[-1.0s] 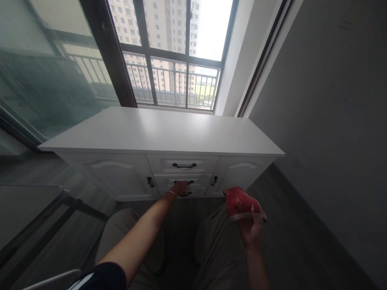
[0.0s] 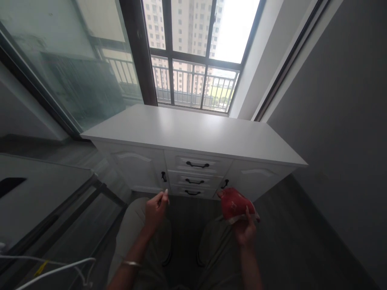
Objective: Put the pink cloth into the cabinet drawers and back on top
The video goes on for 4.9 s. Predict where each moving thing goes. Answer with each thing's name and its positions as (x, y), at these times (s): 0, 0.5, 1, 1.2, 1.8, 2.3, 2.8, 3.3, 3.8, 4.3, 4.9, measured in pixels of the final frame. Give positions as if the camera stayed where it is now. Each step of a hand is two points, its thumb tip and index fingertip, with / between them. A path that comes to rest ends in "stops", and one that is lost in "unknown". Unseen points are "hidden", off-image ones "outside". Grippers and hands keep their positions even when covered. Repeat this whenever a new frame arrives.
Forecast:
pink cloth: (236, 205) (238, 206) (239, 199) (248, 157) (212, 139) stops
left hand: (165, 193)/(165, 204) (133, 209)/(133, 215) (133, 209)/(133, 216) (133, 209)/(134, 216) (132, 210)/(133, 216) (134, 207)/(136, 213) (144, 205)/(144, 198) (148, 203)/(146, 199) (155, 197)/(152, 201) (149, 198)/(148, 202) (145, 198)/(145, 203)
right hand: (246, 210)/(243, 205) (248, 210)/(246, 205) (249, 203)/(248, 199) (253, 159)/(256, 154) (201, 148)/(206, 139) (226, 184)/(225, 175) (240, 218)/(244, 211) (231, 209)/(232, 207) (225, 206)/(228, 210) (229, 207)/(229, 211) (230, 207)/(229, 211)

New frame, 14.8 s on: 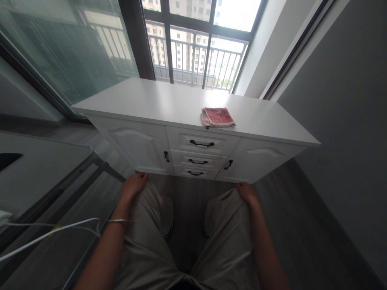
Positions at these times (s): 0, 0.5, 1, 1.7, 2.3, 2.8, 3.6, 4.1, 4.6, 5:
left hand: (147, 175)/(147, 180) (147, 175)/(147, 180) (146, 175)/(147, 180) (146, 176)/(147, 180) (146, 176)/(147, 180) (146, 175)/(147, 180) (148, 173)/(148, 177) (155, 166)/(158, 170) (208, 145)/(205, 145) (212, 146)/(209, 145)

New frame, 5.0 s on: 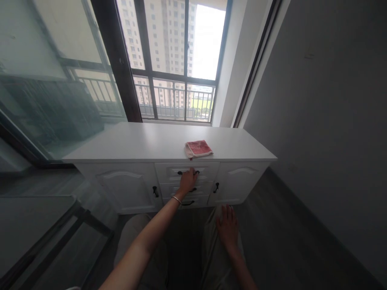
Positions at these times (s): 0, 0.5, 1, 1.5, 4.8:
white drawer with black handle: (188, 172) (188, 197) (190, 210) stops
left hand: (197, 173)/(195, 173) (199, 201)/(198, 200) (198, 221)/(201, 214) (187, 225)/(192, 218) (135, 233)/(134, 227)
right hand: (219, 217)/(222, 206) (223, 215)/(235, 206) (232, 217)/(238, 210) (242, 193)/(241, 189) unknown

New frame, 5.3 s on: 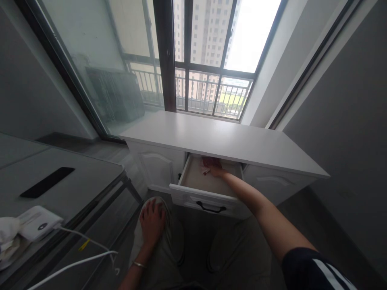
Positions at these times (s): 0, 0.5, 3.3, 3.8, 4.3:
pink cloth: (209, 164) hidden (213, 180) (201, 179) (189, 178)

